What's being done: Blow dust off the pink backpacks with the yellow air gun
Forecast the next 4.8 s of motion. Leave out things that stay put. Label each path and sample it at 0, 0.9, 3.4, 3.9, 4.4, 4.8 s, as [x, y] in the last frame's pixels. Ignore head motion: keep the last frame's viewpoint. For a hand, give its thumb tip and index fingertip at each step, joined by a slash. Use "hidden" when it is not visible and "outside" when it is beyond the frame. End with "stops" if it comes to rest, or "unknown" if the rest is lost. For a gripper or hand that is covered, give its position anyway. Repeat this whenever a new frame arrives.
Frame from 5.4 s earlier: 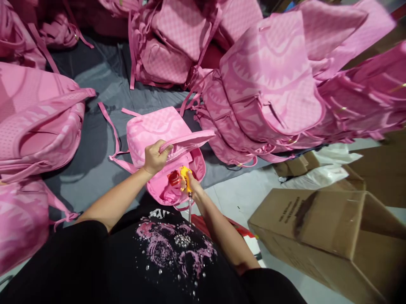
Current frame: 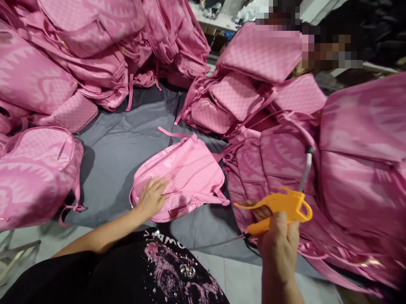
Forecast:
yellow air gun: [279, 209] [189, 192] hidden [193, 255] [175, 290] [162, 257]
pink backpack: [180, 177] [181, 186] [186, 191] [189, 190] [187, 198] [184, 199]
left hand: [168, 196]/[170, 184] [151, 178]/[158, 187] [160, 179]/[169, 186] [161, 178]/[172, 187] [169, 191]/[173, 187] [164, 219]/[173, 199]
right hand: [266, 208]/[253, 200] [188, 190]/[191, 191] unknown

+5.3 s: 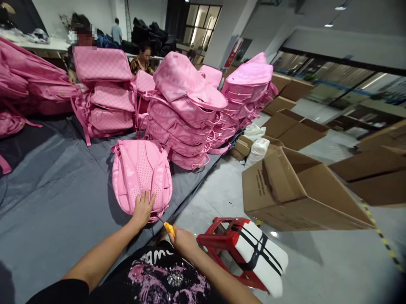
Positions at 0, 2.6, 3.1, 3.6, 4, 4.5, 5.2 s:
yellow air gun: [169, 229] hidden [180, 203] [172, 202] [167, 202] [161, 206] [173, 191]
pink backpack: [141, 177] [139, 182] [132, 191] [134, 189] [133, 189] [130, 187] [134, 186]
left hand: [147, 209]/[156, 192] [145, 176]/[138, 185] [126, 177]/[125, 187] [136, 175]/[132, 186] [140, 175]/[137, 186] [144, 175]/[138, 185] [139, 181]/[138, 182]

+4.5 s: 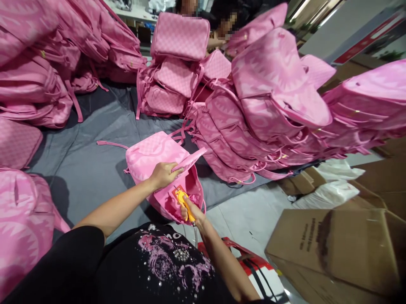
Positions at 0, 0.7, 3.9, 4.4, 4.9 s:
yellow air gun: [183, 203] [203, 196] hidden [159, 181] [152, 177]
pink backpack: [24, 226] [24, 226] [24, 226] [24, 226] [7, 242]
left hand: [182, 169]/[173, 176] [174, 171]/[172, 172] unknown
right hand: [184, 194]/[180, 204] [200, 195]/[205, 202] unknown

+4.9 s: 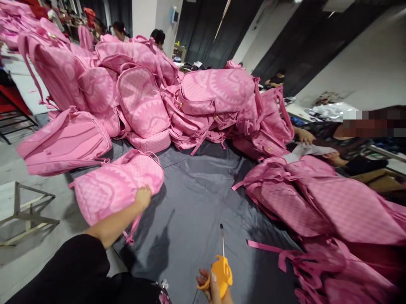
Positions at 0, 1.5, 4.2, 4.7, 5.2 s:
yellow air gun: [221, 275] outside outside outside outside
pink backpack: [117, 187] outside [226, 276] [242, 300] [232, 289]
left hand: [147, 196]/[147, 187] [269, 232]/[264, 219] outside/[223, 303] outside [196, 242]/[196, 249]
right hand: [212, 272]/[212, 266] outside outside outside outside

